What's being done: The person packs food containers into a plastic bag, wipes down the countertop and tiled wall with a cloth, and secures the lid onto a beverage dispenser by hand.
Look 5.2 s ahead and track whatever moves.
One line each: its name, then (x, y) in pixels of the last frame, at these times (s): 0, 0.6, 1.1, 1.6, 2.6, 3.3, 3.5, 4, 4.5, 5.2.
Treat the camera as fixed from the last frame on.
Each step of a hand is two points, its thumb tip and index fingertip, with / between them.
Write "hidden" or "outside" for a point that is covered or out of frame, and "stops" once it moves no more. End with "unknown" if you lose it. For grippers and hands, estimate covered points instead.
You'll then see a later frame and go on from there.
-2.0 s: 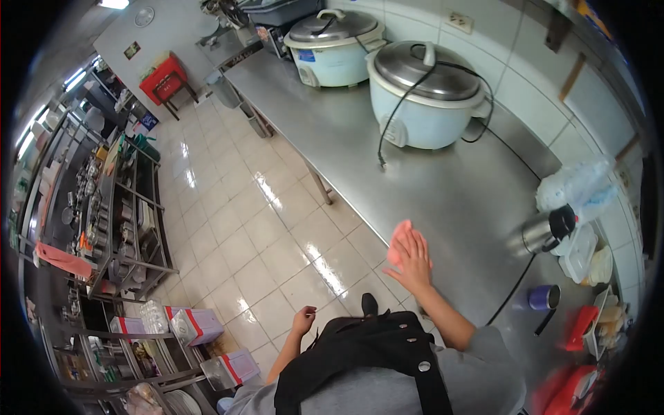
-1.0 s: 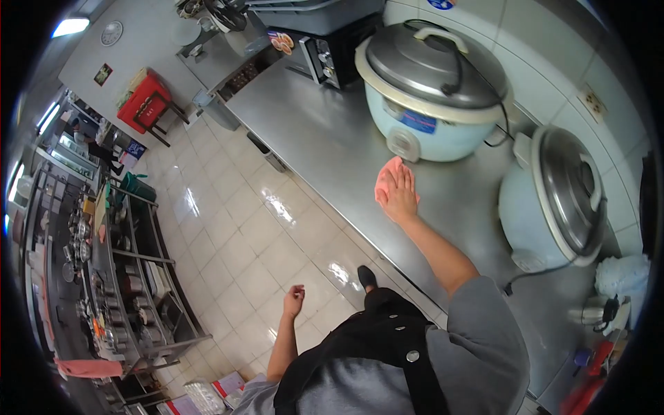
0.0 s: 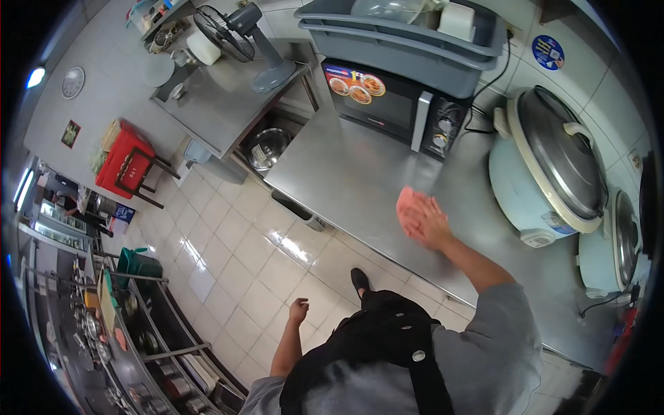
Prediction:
pink cleaning cloth: (414, 211) (302, 130) (336, 209) (423, 237) (304, 163) (487, 298) (472, 279) (464, 172) (472, 114) (448, 202)
left hand: (307, 303)/(308, 299) (271, 307)/(271, 304) (245, 259)/(247, 256) (256, 279)/(260, 277) (280, 295)/(282, 291) (287, 302)/(290, 298) (290, 295)/(292, 291) (317, 191)/(301, 196) (324, 192)/(310, 189) (322, 195)/(305, 190)
right hand: (406, 227)/(402, 208) (292, 137)/(291, 126) (337, 228)/(331, 202) (425, 241)/(433, 238) (299, 180)/(294, 170) (483, 313)/(492, 297) (461, 284)/(477, 269) (456, 177)/(462, 159) (470, 115)/(476, 106) (440, 213)/(447, 193)

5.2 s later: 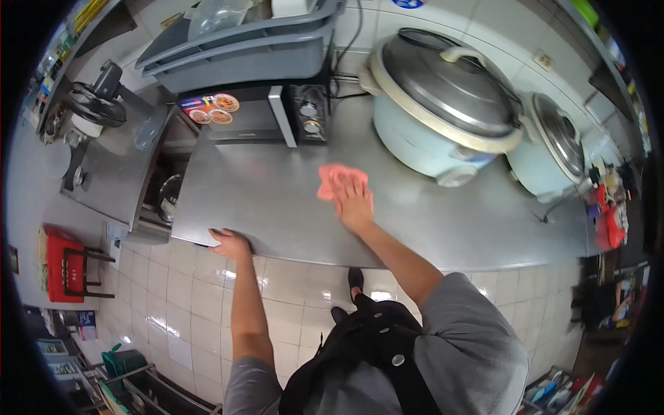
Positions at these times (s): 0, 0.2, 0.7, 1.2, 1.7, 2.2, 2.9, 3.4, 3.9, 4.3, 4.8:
pink cleaning cloth: (342, 184) (412, 236) (403, 251) (535, 234) (495, 150) (487, 206) (508, 239) (542, 252) (574, 222) (578, 197) (575, 220)
left hand: (223, 229)/(206, 231) (230, 254)/(205, 254) (307, 359)/(302, 347) (327, 268)/(310, 271) (347, 247)/(329, 261) (349, 251)/(326, 265) (395, 384)/(390, 384) (420, 330)/(416, 324) (498, 271)/(478, 272) (495, 255)/(479, 263) (500, 252)/(484, 261)
right hand: (339, 198)/(337, 176) (411, 252)/(413, 232) (409, 262)/(408, 243) (526, 227)/(541, 224) (487, 149)/(496, 139) (493, 203)/(491, 190) (505, 237)/(504, 228) (537, 254)/(542, 242) (574, 214)/(576, 210) (577, 190)/(578, 187) (573, 219)/(576, 210)

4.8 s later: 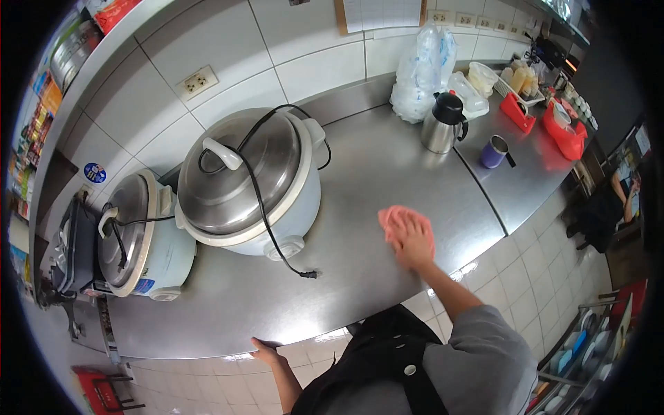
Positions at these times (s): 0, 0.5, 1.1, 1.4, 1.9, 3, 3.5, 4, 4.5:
pink cleaning cloth: (405, 228) (389, 171) (338, 62) (329, 68) (324, 79) (382, 67) (368, 68) (361, 67) (363, 73)
right hand: (397, 231)/(399, 211) (382, 172)/(380, 162) (344, 49)/(340, 43) (323, 71)/(322, 54) (336, 70)/(333, 53) (398, 51)/(401, 42) (367, 57)/(372, 50) (362, 59)/(364, 52) (369, 56)/(375, 47)

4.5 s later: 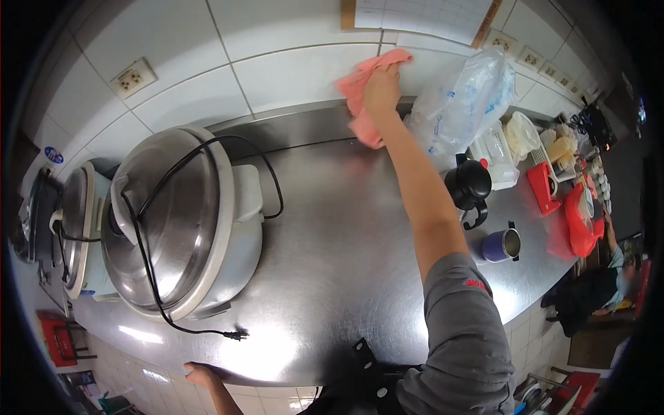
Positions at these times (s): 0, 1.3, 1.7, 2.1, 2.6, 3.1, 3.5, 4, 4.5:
pink cleaning cloth: (365, 91) (342, 112) (340, 112) (288, 108) (372, 79) (351, 74) (352, 94) (366, 103) (350, 93)
right hand: (381, 69)/(395, 56) (360, 94)/(368, 90) (340, 97)/(349, 89) (292, 90)/(300, 80) (379, 56)/(383, 55) (353, 50)/(362, 54) (354, 58)/(368, 66) (359, 61)/(374, 68) (345, 56)/(361, 60)

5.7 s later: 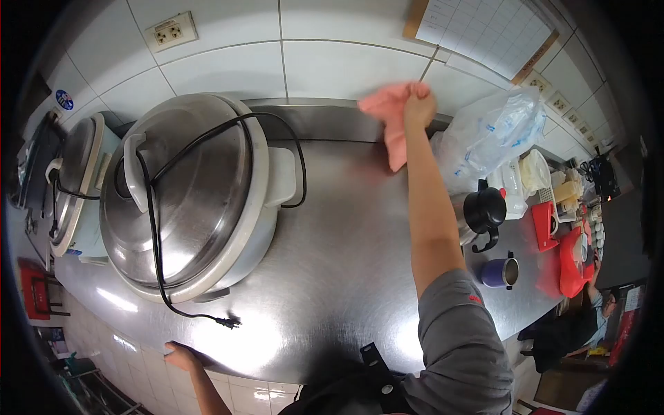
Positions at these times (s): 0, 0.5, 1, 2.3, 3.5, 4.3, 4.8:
pink cleaning cloth: (393, 114) (390, 117) (375, 90) (326, 46) (328, 81) (343, 78) (374, 84)
right hand: (412, 77)/(412, 79) (395, 77)/(404, 78) (377, 63)/(385, 65) outside (317, 24)/(308, 0) (361, 26)/outside (363, 67)/(381, 30)

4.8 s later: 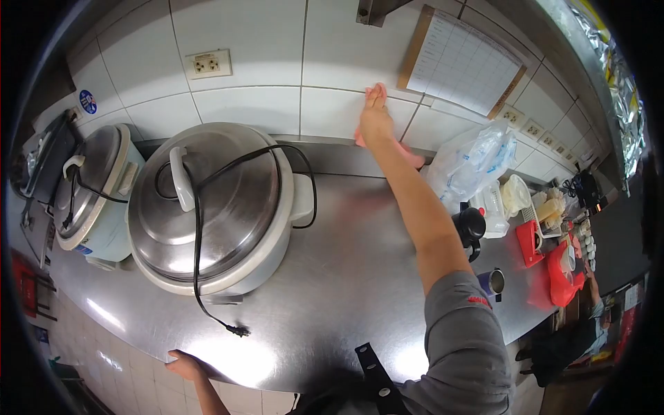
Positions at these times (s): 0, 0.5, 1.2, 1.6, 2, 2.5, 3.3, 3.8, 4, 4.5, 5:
pink cleaning cloth: (373, 127) (374, 125) (293, 125) (356, 149) (329, 121) (305, 80) (302, 80) (269, 78) (249, 62) (204, 14) (205, 37)
left hand: (169, 348)/(170, 360) (169, 348)/(168, 359) (169, 349)/(167, 360) (169, 349)/(168, 359) (169, 348)/(167, 359) (168, 349)/(166, 361) (171, 353)/(166, 362) (135, 326)/(125, 332) (134, 325)/(125, 331) (135, 325)/(126, 325) (135, 325)/(126, 324)
right hand: (365, 112)/(380, 82) (359, 95)/(382, 73) (303, 103)/(285, 87) (346, 119)/(330, 109) (327, 128)/(310, 114) (305, 93)/(285, 73) (272, 37)/(264, 31) (254, 89)/(233, 67) (240, 70)/(221, 42) (178, 3)/outside outside

